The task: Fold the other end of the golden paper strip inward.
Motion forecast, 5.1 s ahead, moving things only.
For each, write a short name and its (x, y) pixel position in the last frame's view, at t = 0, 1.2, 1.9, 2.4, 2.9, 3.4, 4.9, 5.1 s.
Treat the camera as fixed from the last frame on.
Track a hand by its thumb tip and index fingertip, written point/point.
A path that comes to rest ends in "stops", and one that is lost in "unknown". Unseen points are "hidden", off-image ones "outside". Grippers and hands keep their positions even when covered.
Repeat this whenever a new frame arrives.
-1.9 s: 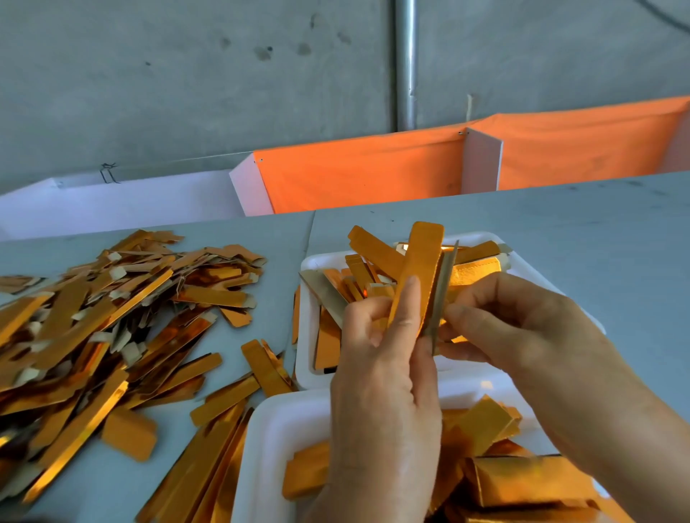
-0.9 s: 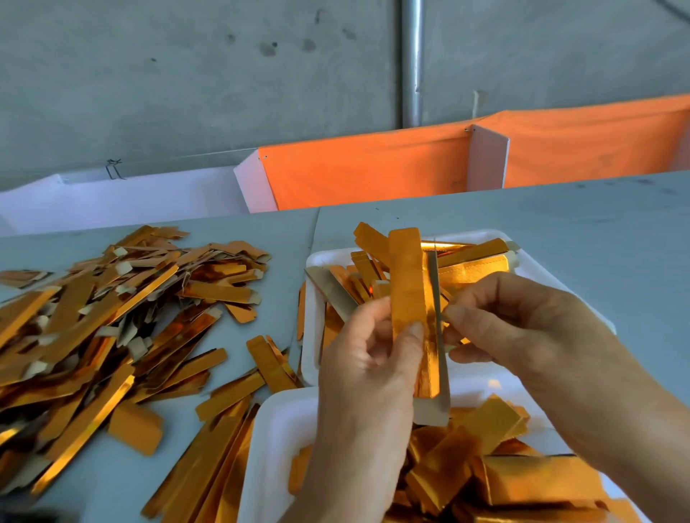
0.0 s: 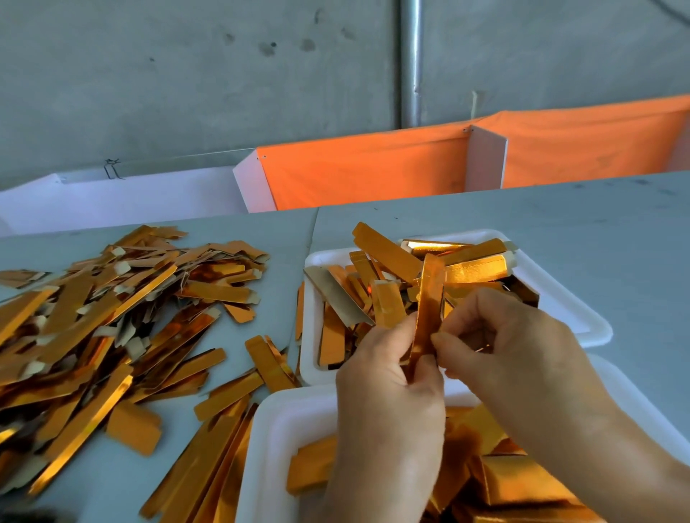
golden paper strip (small foldable box): (428, 318) (463, 328) (458, 384) (458, 330) (469, 320) (457, 322) (463, 325) (465, 324)
left hand: (438, 342)/(449, 304) (492, 336)/(452, 267) (410, 302)/(430, 315) (482, 353)/(459, 278) (488, 333)/(472, 270) (472, 342)/(463, 264) (454, 349)/(455, 290) (449, 350)/(453, 286)
right hand: (423, 332)/(440, 342) (477, 291)/(467, 271) (490, 277)/(485, 313) (498, 296)/(483, 318) (503, 306)/(477, 301) (506, 297)/(483, 294) (495, 303)/(474, 312) (485, 307)/(469, 304)

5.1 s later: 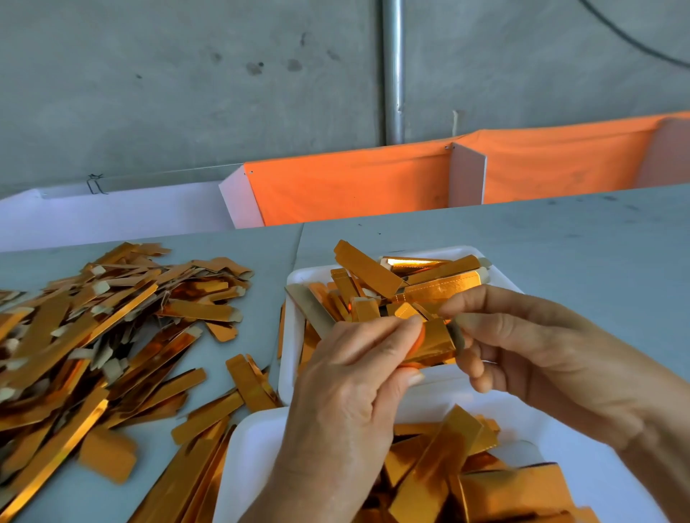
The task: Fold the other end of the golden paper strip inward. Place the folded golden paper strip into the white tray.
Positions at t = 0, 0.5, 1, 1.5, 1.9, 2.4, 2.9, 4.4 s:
golden paper strip (small foldable box): (431, 343) (429, 351) (434, 352) (442, 356) (426, 361) (439, 357) (454, 354) (414, 337)
left hand: (418, 369)/(421, 306) (426, 376)/(432, 322) (425, 371)/(432, 332) (428, 375)/(439, 329) (437, 374)/(443, 329) (433, 375)/(442, 320) (432, 373)/(449, 315) (407, 353)/(402, 275)
right hand: (448, 327)/(436, 324) (448, 343)/(452, 336) (446, 339)/(442, 328) (474, 339)/(448, 330) (481, 330)/(453, 329) (487, 338)/(449, 327) (475, 326)/(441, 332) (431, 310)/(447, 289)

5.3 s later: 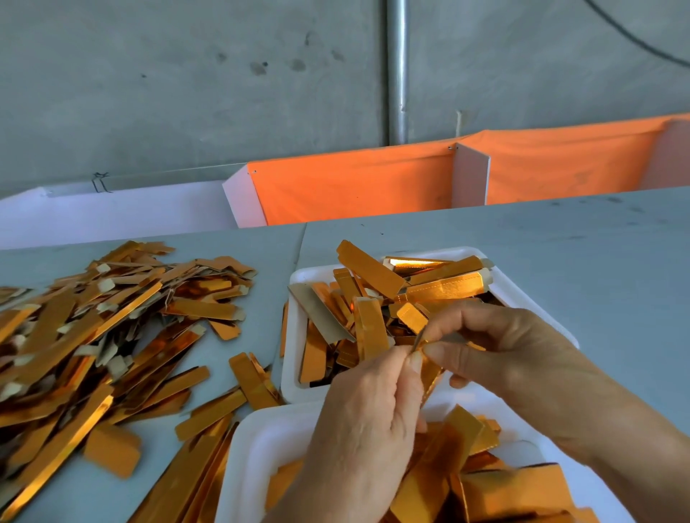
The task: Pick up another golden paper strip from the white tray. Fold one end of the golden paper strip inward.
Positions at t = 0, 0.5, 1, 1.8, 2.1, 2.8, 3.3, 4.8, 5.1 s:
golden paper strip (small foldable box): (428, 372) (417, 349) (421, 356) (417, 356) (420, 367) (420, 371) (422, 368) (413, 371) (421, 359)
left hand: (428, 350)/(445, 359) (442, 366)/(437, 331) (450, 384)/(450, 327) (440, 373)/(444, 320) (445, 387)/(451, 336) (447, 390)/(451, 336) (449, 388)/(443, 349) (448, 386)/(437, 327) (427, 384)/(425, 343)
right hand: (419, 352)/(416, 353) (454, 314)/(436, 315) (466, 331)/(452, 336) (479, 353)/(456, 342) (461, 368)/(460, 350) (458, 365)/(454, 346) (463, 356)/(451, 342) (443, 351)/(433, 352) (458, 343)/(441, 341)

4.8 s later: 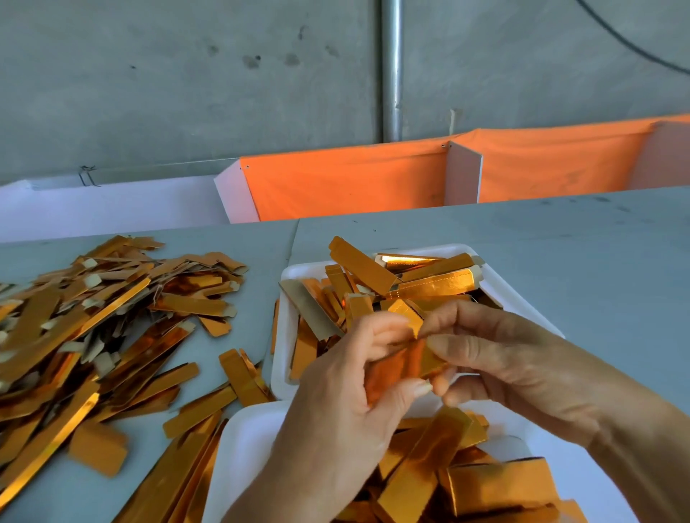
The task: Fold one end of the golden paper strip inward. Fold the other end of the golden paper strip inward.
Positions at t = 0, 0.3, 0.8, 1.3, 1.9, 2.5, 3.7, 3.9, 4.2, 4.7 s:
golden paper strip (small foldable box): (401, 367) (410, 354) (423, 379) (449, 448) stops
golden paper strip (small foldable box): (358, 310) (358, 310) (358, 310) (358, 310) (359, 304) (421, 323) (413, 328) (411, 329) (414, 330) (420, 333)
left hand: (438, 382)/(427, 323) (417, 380)/(415, 339) (431, 393)/(430, 354) (426, 368)/(420, 364) (360, 329)/(351, 297) (380, 335)/(407, 299) (380, 339)/(406, 296) (379, 342)/(399, 281) (376, 347)/(407, 324) (433, 362)/(437, 295)
right hand: (433, 347)/(423, 348) (448, 339)/(432, 337) (443, 361)/(438, 368) (411, 337)/(407, 345) (382, 347)/(360, 349) (445, 286)/(450, 269) (437, 310)/(449, 310) (446, 321)/(449, 320) (450, 313)/(436, 317) (430, 321)/(420, 341)

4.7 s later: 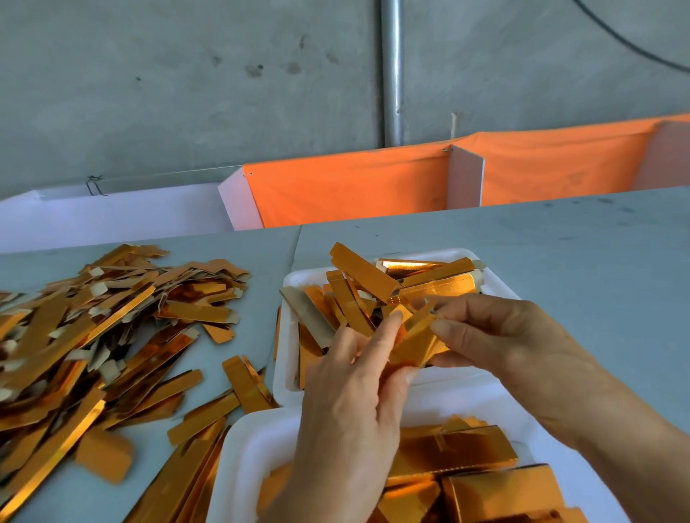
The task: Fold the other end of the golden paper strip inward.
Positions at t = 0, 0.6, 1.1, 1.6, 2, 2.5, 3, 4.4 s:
golden paper strip (small foldable box): (414, 341) (414, 351) (419, 354) (421, 372) (427, 379) (428, 387) (413, 356) (401, 367)
left hand: (431, 368)/(434, 302) (434, 367)/(413, 304) (428, 365)/(426, 300) (421, 362)/(440, 342) (427, 376)/(430, 371) (427, 361)/(420, 378) (445, 375)/(427, 323) (430, 392)/(425, 343)
right hand: (429, 326)/(419, 347) (420, 334)/(406, 355) (430, 348)/(417, 347) (428, 346)/(421, 321) (438, 351)/(427, 342) (442, 343)/(432, 346) (440, 327)/(413, 327) (448, 343)/(417, 334)

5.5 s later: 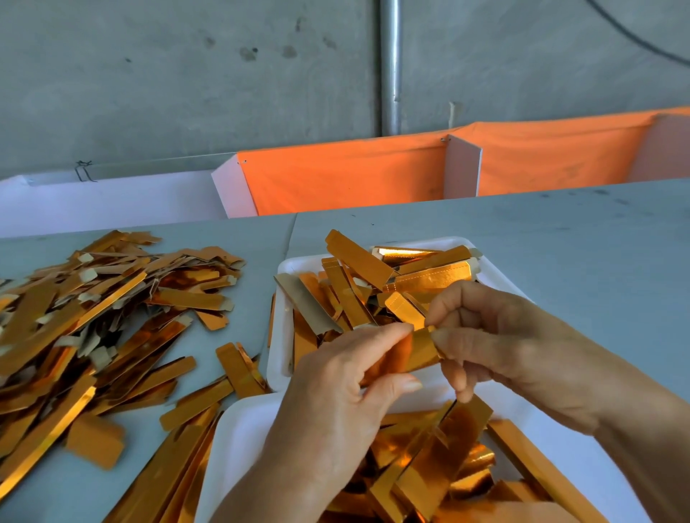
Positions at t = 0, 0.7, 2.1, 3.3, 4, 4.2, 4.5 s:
golden paper strip (small foldable box): (408, 354) (420, 351) (386, 336) (395, 344) (405, 351) (409, 354) (413, 360)
left hand: (422, 382)/(427, 321) (425, 377)/(428, 310) (401, 338)/(405, 283) (430, 364)/(432, 320) (432, 377)/(437, 328) (438, 380)/(442, 332) (442, 385)/(445, 326)
right hand: (426, 339)/(422, 332) (436, 342)/(424, 333) (378, 405)/(396, 379) (447, 337)/(423, 318) (448, 320)/(415, 322) (433, 334)/(420, 334) (434, 349)/(432, 343)

